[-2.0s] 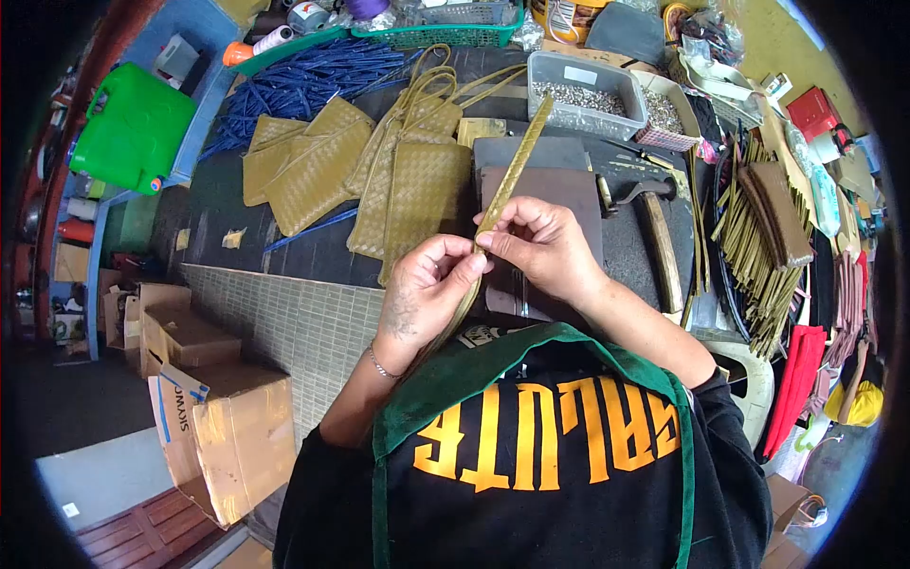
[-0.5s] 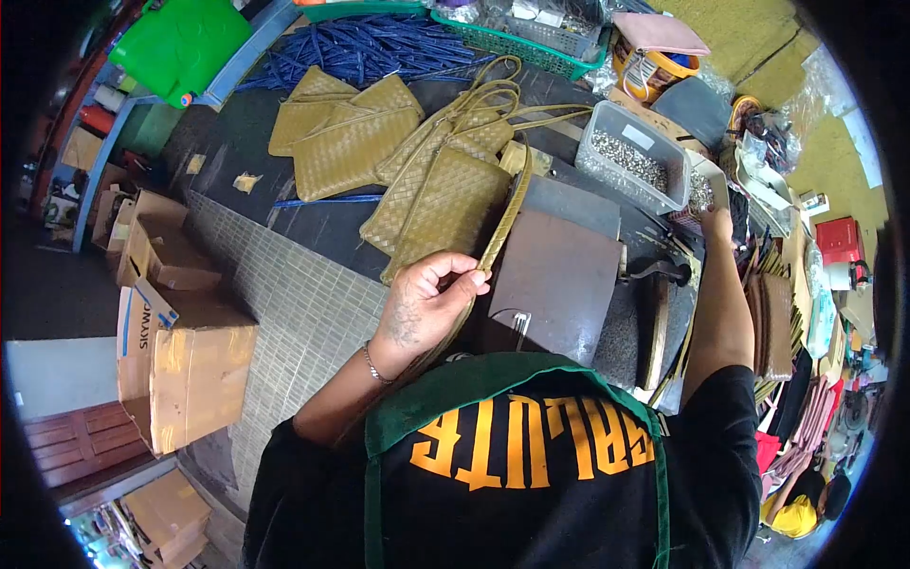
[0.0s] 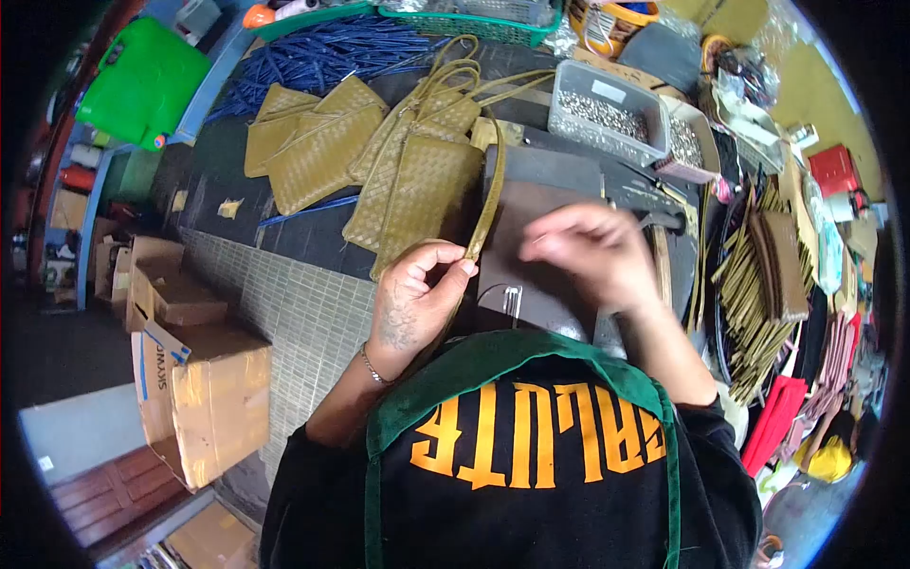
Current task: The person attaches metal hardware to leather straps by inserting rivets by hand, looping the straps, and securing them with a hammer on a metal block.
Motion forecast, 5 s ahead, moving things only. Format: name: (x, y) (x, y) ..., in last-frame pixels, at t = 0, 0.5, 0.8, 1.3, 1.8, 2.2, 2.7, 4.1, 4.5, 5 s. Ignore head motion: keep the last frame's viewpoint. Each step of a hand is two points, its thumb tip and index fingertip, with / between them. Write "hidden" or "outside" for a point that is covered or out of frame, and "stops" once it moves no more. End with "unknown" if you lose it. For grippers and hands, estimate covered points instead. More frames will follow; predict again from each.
olive leather strap: (491, 206) (500, 210) (498, 215) (508, 206) (569, 232) (589, 222) (565, 228) (609, 314) (608, 335) (581, 346)
left hand: (465, 267)/(465, 258) (469, 270)/(465, 259) (468, 275)/(468, 259) (475, 286)/(471, 280) (484, 330)/(491, 310) (482, 313)/(488, 296) (480, 327)/(484, 309) (483, 336)/(474, 326) (481, 337)/(481, 327) (493, 341)/(495, 321)
right hand: (546, 245)/(535, 233) (486, 271)/(484, 269) (478, 276)/(480, 264) (494, 275)/(502, 209) (609, 127)/(610, 126) (616, 115)/(605, 100) (614, 158)/(601, 143) (517, 324)/(517, 307) (508, 339)/(509, 319) (513, 337)/(516, 315)

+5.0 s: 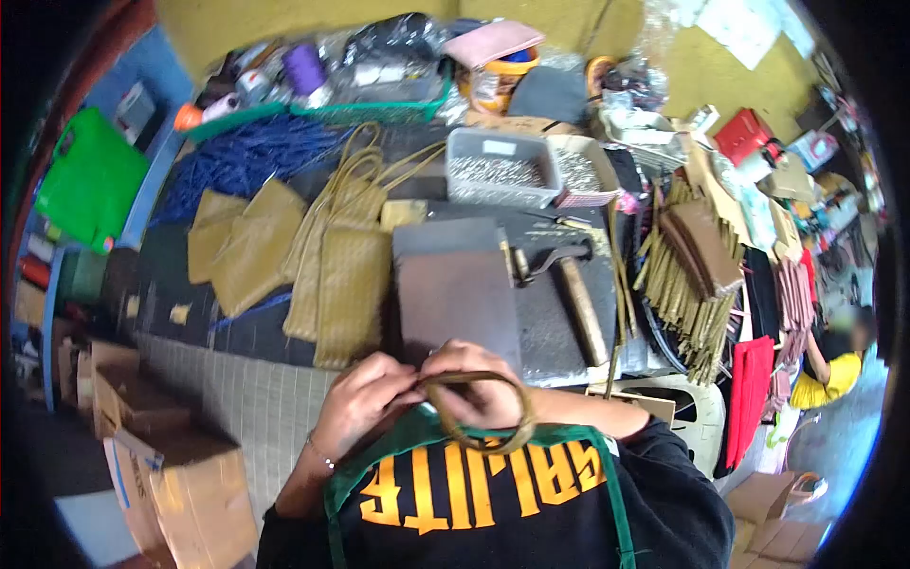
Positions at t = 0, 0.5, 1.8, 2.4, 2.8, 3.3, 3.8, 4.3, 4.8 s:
olive leather strap: (498, 381) (500, 411) (510, 393) (522, 389) (539, 376) (533, 388) (533, 408) (528, 413) (495, 328)
left hand: (421, 395)/(417, 378) (413, 391)/(405, 381) (409, 396)/(408, 388) (419, 374)/(422, 365) (429, 383)/(433, 371) (436, 388)/(443, 378) (436, 399)/(440, 392) (434, 395)/(436, 386) (428, 386)/(414, 351)
right hand: (436, 388)/(430, 368) (435, 394)/(427, 380) (460, 353)/(433, 349) (505, 182)/(508, 185) (505, 169)/(509, 163) (465, 358)/(460, 354) (460, 381)/(454, 379) (464, 392)/(452, 381) (433, 372)/(428, 363)

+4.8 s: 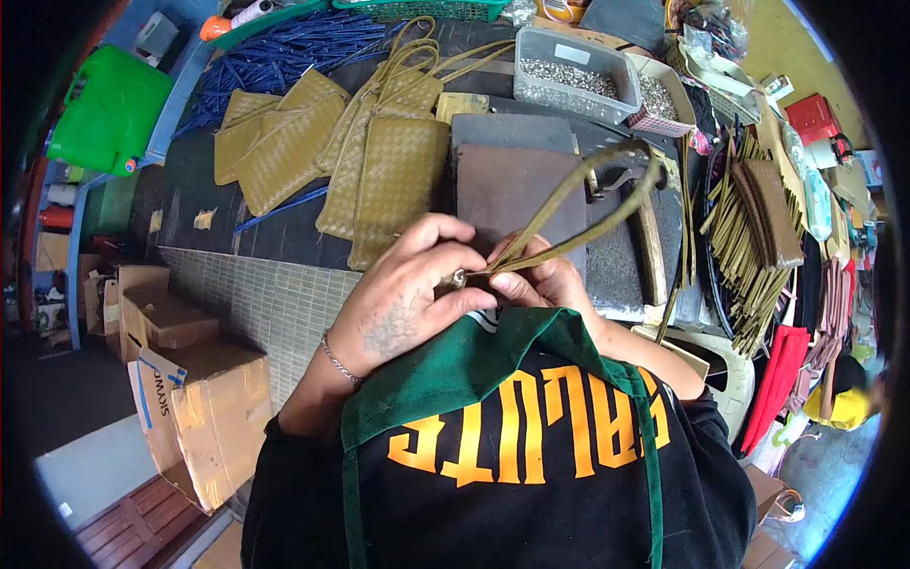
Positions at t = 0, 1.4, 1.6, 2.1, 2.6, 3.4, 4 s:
olive leather strap: (576, 239) (533, 200) (533, 207) (532, 197) (554, 210) (368, 58) (358, 120)
olive woven pouch: hidden hidden hidden hidden hidden (363, 247) (382, 242)
left hand: (489, 298)/(476, 255) (456, 256)/(456, 251) (453, 257)/(453, 252) (452, 252)/(450, 250) (456, 252)/(454, 239) (362, 119)/(379, 130) (298, 135)/(282, 120)
right hand: (495, 282)/(488, 272) (485, 231)/(476, 237) (481, 237)/(462, 232) (474, 234)/(458, 222) (485, 231)/(480, 217) (516, 189)/(522, 163) (645, 229)/(648, 225)

